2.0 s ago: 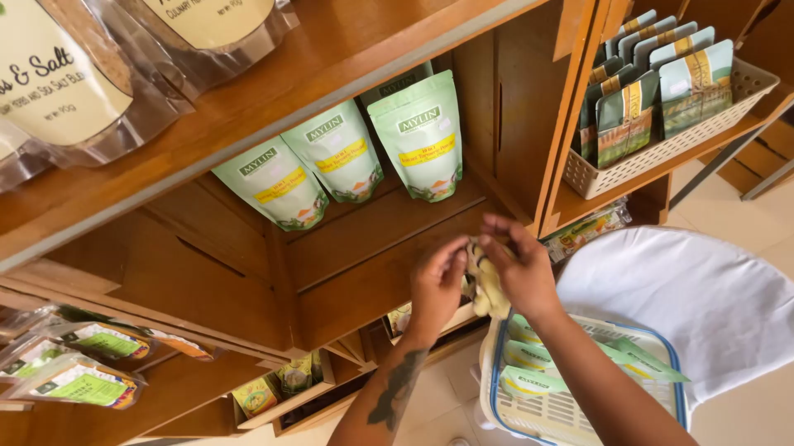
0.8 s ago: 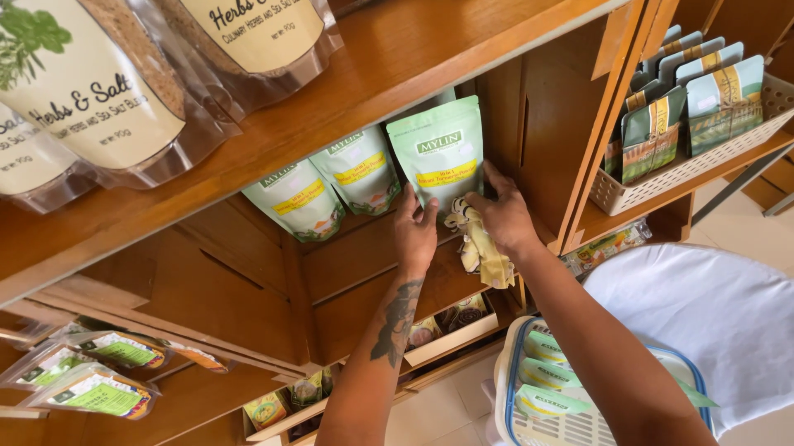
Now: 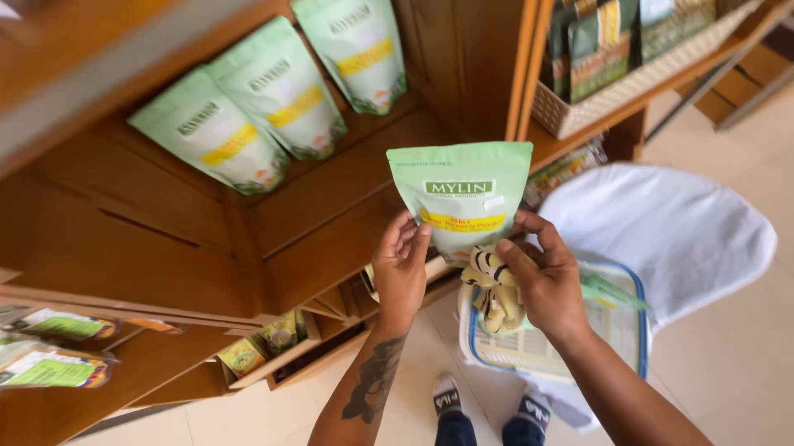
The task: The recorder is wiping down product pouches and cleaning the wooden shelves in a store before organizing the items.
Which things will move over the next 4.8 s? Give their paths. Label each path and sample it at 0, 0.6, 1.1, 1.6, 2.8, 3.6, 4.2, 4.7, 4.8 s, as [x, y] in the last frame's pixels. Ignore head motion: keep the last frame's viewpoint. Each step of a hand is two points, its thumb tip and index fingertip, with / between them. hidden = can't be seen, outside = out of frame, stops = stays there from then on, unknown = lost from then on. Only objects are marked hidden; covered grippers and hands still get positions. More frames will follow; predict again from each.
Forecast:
yellow patterned cloth: [494, 292] [590, 332] [602, 340] [580, 336] [570, 325] [526, 294] [423, 209] [360, 174] [351, 166]
green Mylin pouch: [460, 198] [553, 287] [563, 306] [549, 302] [546, 308] stops
left hand: [432, 228]/[418, 209] [530, 294]/[529, 282] [542, 311]/[542, 303] [536, 303]/[538, 303] [569, 299]/[562, 292] [527, 291]/[536, 265] [336, 192]/[328, 177] [275, 140]/[259, 146] [272, 137]/[255, 144]
right hand: [500, 247]/[512, 213] [583, 295]/[587, 291] [596, 308]/[599, 305] [579, 308]/[581, 303] [591, 282]/[578, 276] [532, 318]/[538, 270] [431, 170]/[443, 132] [333, 117]/[324, 101] [327, 109]/[322, 94]

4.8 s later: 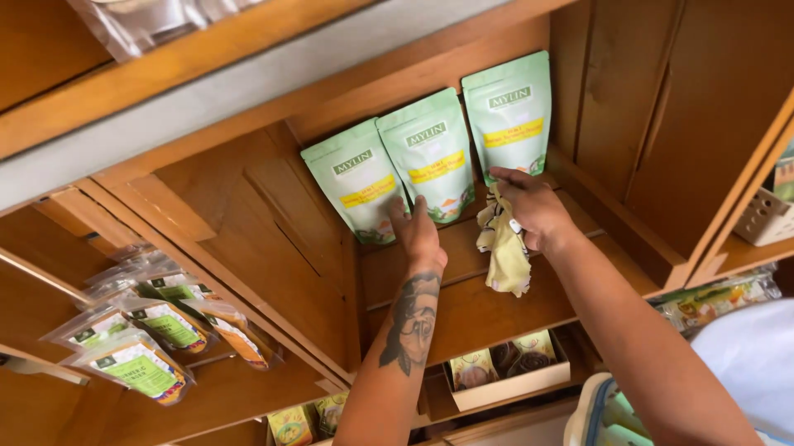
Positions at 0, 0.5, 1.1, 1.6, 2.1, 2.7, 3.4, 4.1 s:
yellow patterned cloth: [502, 243] [491, 230] [621, 322] outside outside outside outside outside
green Mylin pouch: [431, 156] [439, 160] [544, 229] outside outside outside outside outside
left hand: [419, 195]/[396, 197] [430, 191]/[411, 192] [513, 254]/[488, 228] outside/[742, 442] outside outside outside outside/[695, 445]
right hand: [495, 183]/[491, 167] [476, 178]/[484, 154] [601, 255]/[597, 249] outside outside outside outside outside/[704, 425]

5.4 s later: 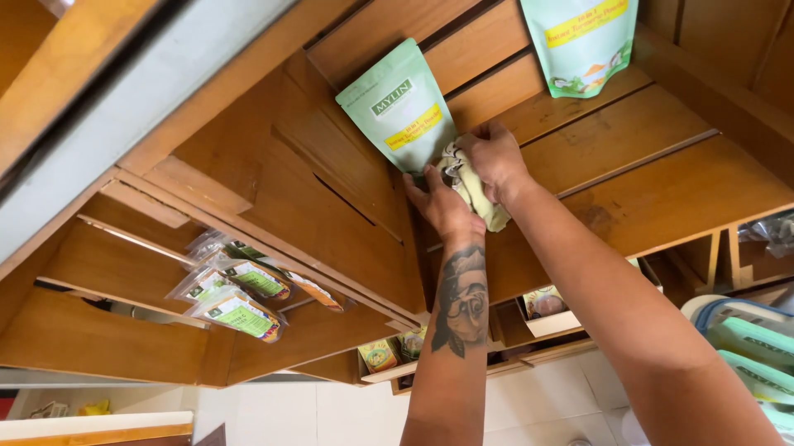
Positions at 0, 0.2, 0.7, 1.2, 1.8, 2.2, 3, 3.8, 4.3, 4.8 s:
yellow patterned cloth: [473, 186] [465, 185] [467, 192] [472, 211] [548, 269] outside outside outside outside [742, 256]
green Mylin pouch: [402, 114] [400, 113] [406, 132] [424, 132] [486, 165] [652, 288] [751, 417] [753, 405] hidden hidden
left hand: [431, 156]/[409, 166] [430, 149]/[408, 162] [426, 155]/[407, 167] [436, 163]/[443, 161] [470, 185]/[451, 171] [688, 275]/[679, 246] outside [759, 401]/[761, 396] outside [719, 220]/[707, 193]
right hand: [458, 141]/[468, 132] [445, 143]/[458, 109] [454, 143]/[451, 139] [450, 156]/[453, 151] [535, 203]/[534, 204] outside outside outside outside [792, 241]/[787, 201]

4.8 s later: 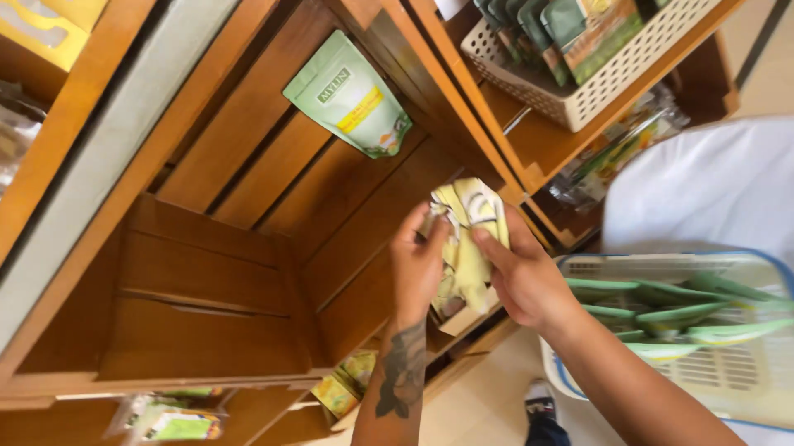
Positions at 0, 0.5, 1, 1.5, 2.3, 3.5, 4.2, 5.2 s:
yellow patterned cloth: [466, 245] [398, 189] [393, 190] [393, 194] [497, 262] [740, 395] [701, 370] [402, 313]
green Mylin pouch: [350, 98] [350, 98] [341, 124] [347, 126] [409, 200] [679, 346] [637, 325] hidden
left hand: [447, 224]/[438, 205] [378, 174]/[374, 165] [351, 165]/[333, 163] [332, 155]/[327, 154] [376, 212]/[379, 202] [659, 356]/[660, 350] [690, 363]/[663, 337] [393, 336]/[394, 321]
right hand: [476, 229]/[478, 197] [406, 177]/[421, 163] [397, 174]/[416, 162] [400, 179]/[412, 164] [518, 236]/[508, 227] [733, 354]/[725, 348] [719, 342]/[715, 339] [435, 303]/[401, 305]

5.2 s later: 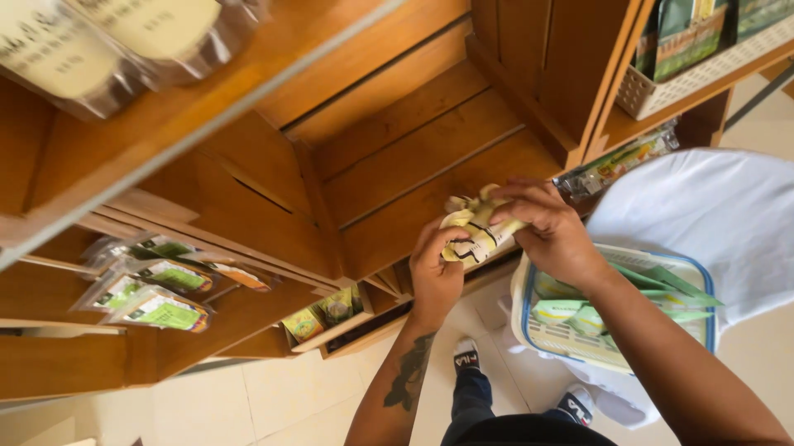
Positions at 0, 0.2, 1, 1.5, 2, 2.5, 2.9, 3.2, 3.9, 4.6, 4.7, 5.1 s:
yellow patterned cloth: [478, 229] [461, 216] [504, 174] [496, 167] [422, 190] [368, 205] [365, 199] [362, 196] [400, 144] [484, 124] [495, 130] [520, 173]
left hand: [456, 253]/[471, 234] [458, 257]/[443, 204] [511, 212]/[494, 178] [504, 211]/[489, 175] [436, 233]/[417, 201] [390, 238]/[364, 215] [391, 235]/[368, 214] [389, 238]/[368, 214] [417, 185]/[404, 153] [495, 174]/[497, 137] [497, 188]/[501, 146] [518, 242]/[516, 197]
right hand: [510, 228]/[487, 219] [486, 234]/[463, 208] [514, 205]/[503, 177] [506, 194]/[496, 169] [433, 216]/[424, 198] [378, 224]/[367, 211] [383, 209]/[378, 204] [385, 234]/[366, 213] [426, 169]/[412, 158] [505, 157]/[499, 147] [515, 171]/[510, 160] [530, 233]/[520, 210]

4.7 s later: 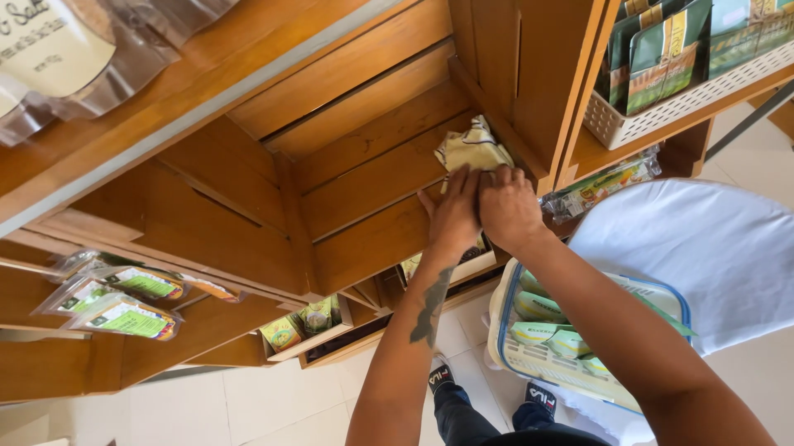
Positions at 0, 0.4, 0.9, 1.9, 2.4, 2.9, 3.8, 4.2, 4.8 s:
yellow patterned cloth: [474, 152] [496, 197] [470, 295] [424, 228] [410, 211] [387, 199] [342, 191] [332, 178] [354, 159]
left hand: [473, 210]/[479, 169] [490, 266]/[489, 221] [458, 310]/[460, 287] [433, 273]/[412, 241] [412, 242]/[395, 220] [399, 227]/[375, 210] [370, 243]/[345, 215] [363, 221]/[337, 199] [371, 206]/[349, 182]
right hand: [492, 194]/[489, 182] [502, 257]/[494, 233] [483, 307]/[469, 286] [437, 258]/[438, 227] [424, 241]/[413, 208] [405, 225]/[392, 195] [343, 214]/[336, 196] [328, 200]/[320, 182] [361, 174]/[350, 159]

